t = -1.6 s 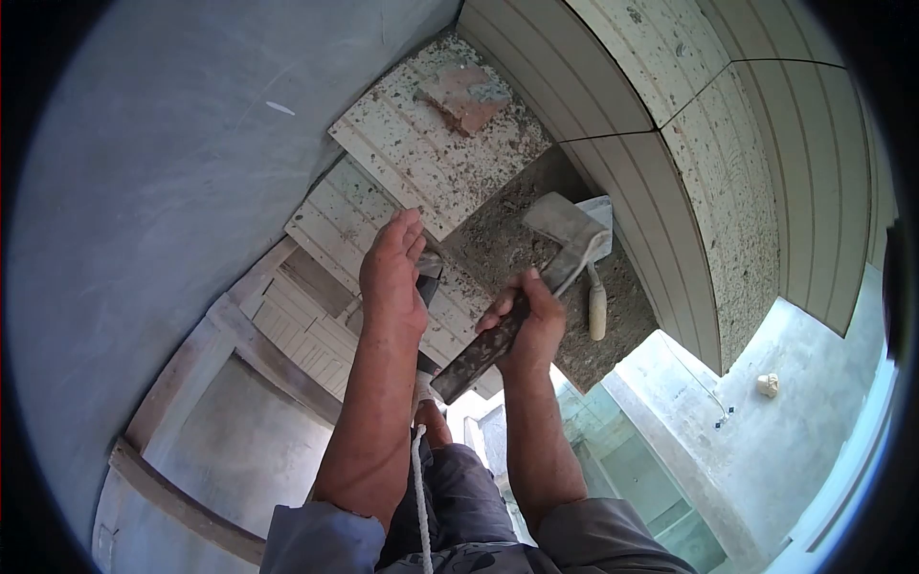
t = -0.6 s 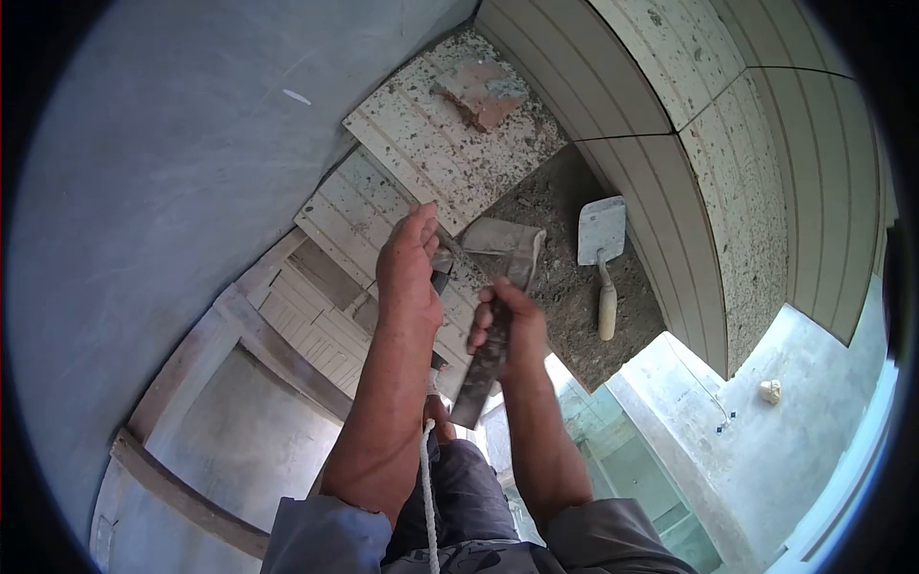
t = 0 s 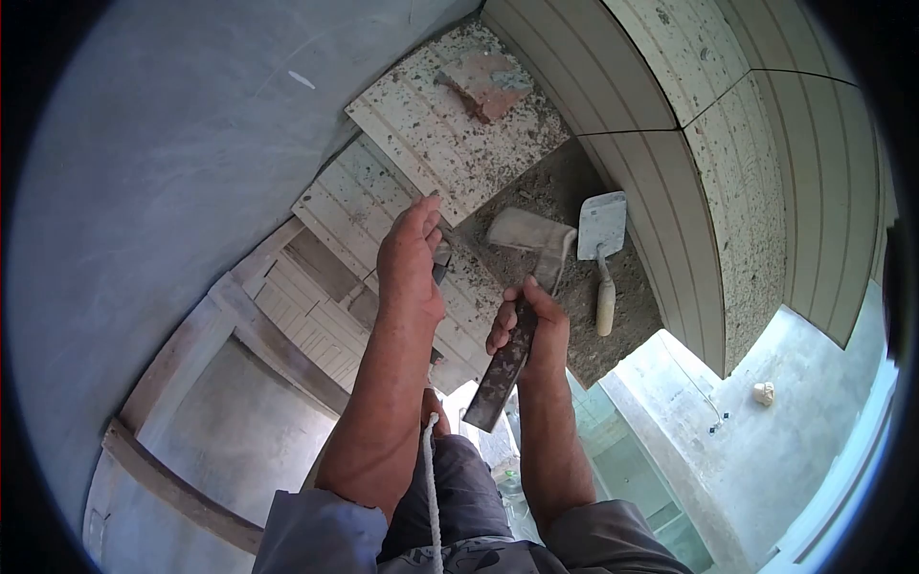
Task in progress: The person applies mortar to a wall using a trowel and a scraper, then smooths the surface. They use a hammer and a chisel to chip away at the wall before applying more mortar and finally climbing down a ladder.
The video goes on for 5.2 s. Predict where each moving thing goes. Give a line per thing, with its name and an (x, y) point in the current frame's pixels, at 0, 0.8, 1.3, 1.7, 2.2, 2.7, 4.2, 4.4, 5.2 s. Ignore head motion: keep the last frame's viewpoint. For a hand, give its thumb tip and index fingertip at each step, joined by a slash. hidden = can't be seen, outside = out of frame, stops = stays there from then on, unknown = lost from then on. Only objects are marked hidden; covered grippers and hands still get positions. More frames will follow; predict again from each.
steel masonry cleaver (brick knife): (546, 277) (544, 274) (543, 273) (549, 270) (514, 266) (515, 266) (509, 287) (505, 315) (496, 313)
left hand: (419, 199)/(429, 198) (419, 202)/(421, 199) (416, 199)/(430, 197) (414, 197)/(429, 196) (419, 198)/(429, 196) (421, 196)/(432, 194) (415, 236)/(418, 226) (404, 236)/(403, 226) (397, 234)/(404, 224)
right hand: (533, 280)/(513, 294) (535, 277)/(512, 289) (525, 273)/(503, 285) (534, 271)/(511, 282) (501, 269)/(481, 284) (503, 275)/(487, 290) (537, 316)/(542, 308) (535, 323)/(537, 312) (533, 328)/(533, 313)

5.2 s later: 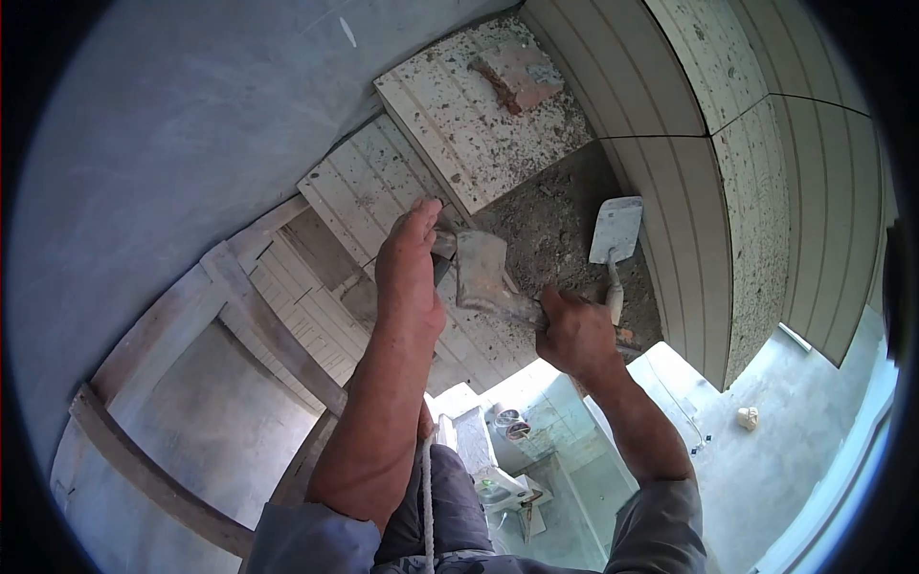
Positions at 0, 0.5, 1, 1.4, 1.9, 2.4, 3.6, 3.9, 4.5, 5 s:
steel masonry cleaver (brick knife): (513, 304) (522, 274) (530, 269) (525, 273) (522, 277) (530, 291) (526, 286) (532, 288) (531, 286) (521, 280)
left hand: (426, 203)/(427, 200) (420, 203)/(428, 200) (426, 204)/(433, 201) (434, 200)/(438, 201) (434, 199)/(442, 199) (433, 195)/(443, 196) (420, 198)/(433, 198) (416, 213)/(429, 217) (443, 248)/(472, 248) (444, 256)/(470, 250)
right hand: (550, 322)/(551, 307) (555, 298)/(557, 287) (562, 293)/(566, 279) (559, 294)/(560, 284) (556, 304)/(558, 290) (549, 325)/(558, 312) (521, 325)/(529, 320) (515, 313)/(522, 316) (512, 303)/(520, 309) (508, 307)/(516, 308)

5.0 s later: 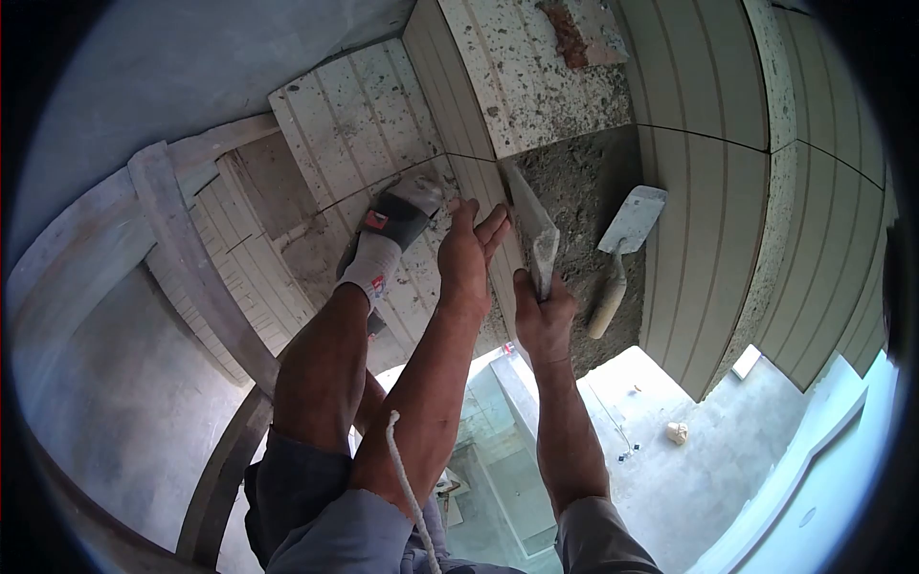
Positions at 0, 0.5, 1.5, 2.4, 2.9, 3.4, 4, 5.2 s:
steel masonry cleaver (brick knife): (543, 251) (557, 248) (562, 269) (539, 264) (545, 266) (566, 281) (545, 268) (544, 275)
left hand: (455, 202)/(476, 206) (459, 202)/(475, 205) (466, 202)/(470, 207) (466, 205)/(474, 207) (461, 206)/(477, 204) (463, 207)/(475, 209) (467, 213)/(479, 211) (468, 215)/(480, 213)
right hand: (523, 280)/(529, 283) (527, 278)/(525, 294) (523, 287)/(523, 293) (520, 294)/(528, 298) (522, 299)/(529, 303) (529, 299)/(535, 307) (521, 302)/(523, 309) (524, 307)/(529, 318)

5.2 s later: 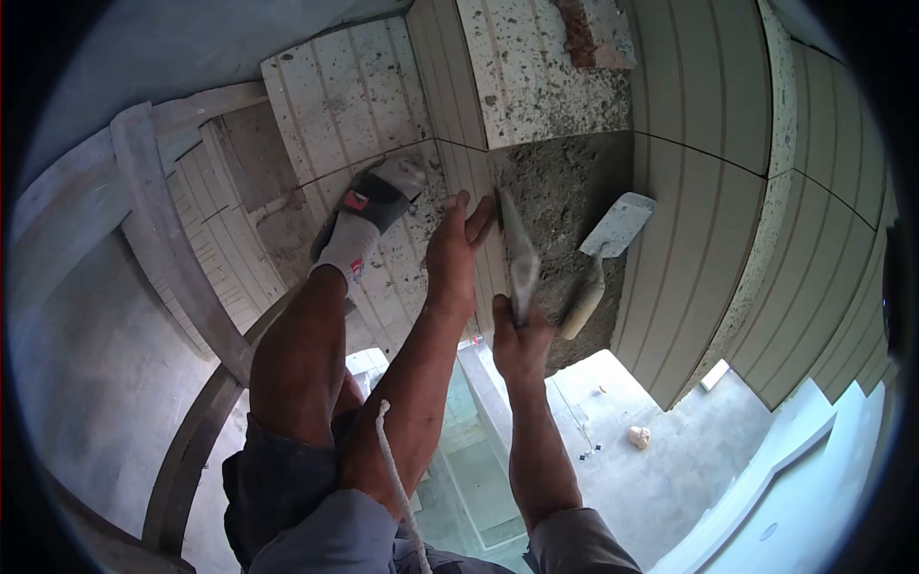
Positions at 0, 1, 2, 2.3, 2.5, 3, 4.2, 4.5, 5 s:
steel masonry cleaver (brick knife): (524, 273) (533, 268) (550, 296) (552, 276) (535, 260) (531, 243) (528, 237) (560, 250) (561, 281)
left hand: (453, 204)/(465, 203) (451, 200)/(466, 197) (452, 201)/(462, 199) (454, 200)/(463, 199) (454, 199)/(462, 195) (457, 194)/(472, 193) (459, 175)/(483, 187) (459, 174)/(482, 185) (453, 169)/(467, 175)
right hand: (501, 303)/(505, 315) (507, 307)/(515, 314) (514, 306)/(511, 319) (517, 300)/(516, 311) (510, 286)/(511, 294) (517, 280)/(527, 292) (532, 269)/(549, 279) (547, 286)/(561, 294) (524, 293)/(530, 291)

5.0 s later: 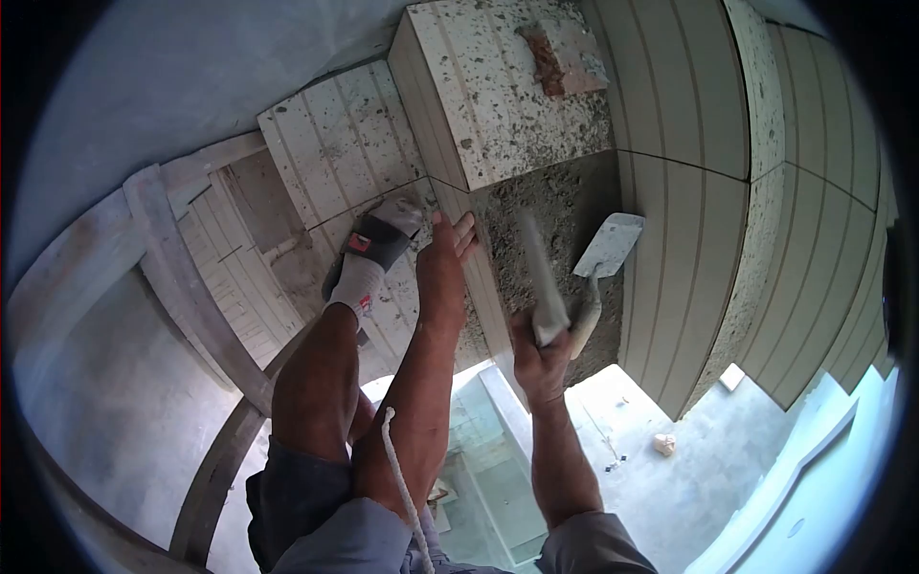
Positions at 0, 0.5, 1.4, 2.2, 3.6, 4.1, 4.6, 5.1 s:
steel masonry cleaver (brick knife): (549, 309) (505, 269) (492, 263) (499, 265) (537, 255) (558, 255) (540, 255) (530, 250)
left hand: (436, 214)/(454, 214) (454, 223)/(469, 222) (459, 230)/(470, 227) (463, 227)/(457, 215) (459, 195)/(465, 207) (460, 199)/(466, 214) stops
right hand: (514, 322)/(520, 320) (516, 298)/(527, 282) (521, 289)/(535, 273) (528, 288)/(540, 272) (557, 291)/(544, 292) (578, 298)/(556, 314) (571, 294)/(550, 325) (557, 286)/(540, 313)

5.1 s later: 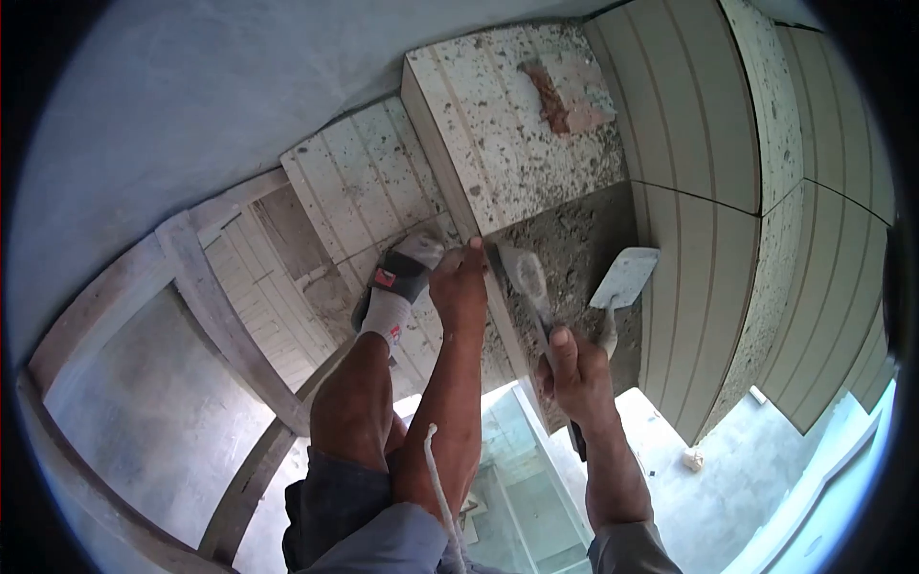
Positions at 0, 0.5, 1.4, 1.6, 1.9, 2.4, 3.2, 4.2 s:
steel masonry cleaver (brick knife): (536, 297) (549, 306) (540, 310) (547, 303) (535, 321) (523, 314) (524, 311) (552, 310)
right hand: (559, 334)/(546, 355) (570, 345)/(549, 373) (560, 345)/(539, 366) (564, 340)/(545, 365) (558, 361)/(543, 385) (553, 346)/(539, 378) (529, 354)/(532, 366) (549, 354)/(549, 365)

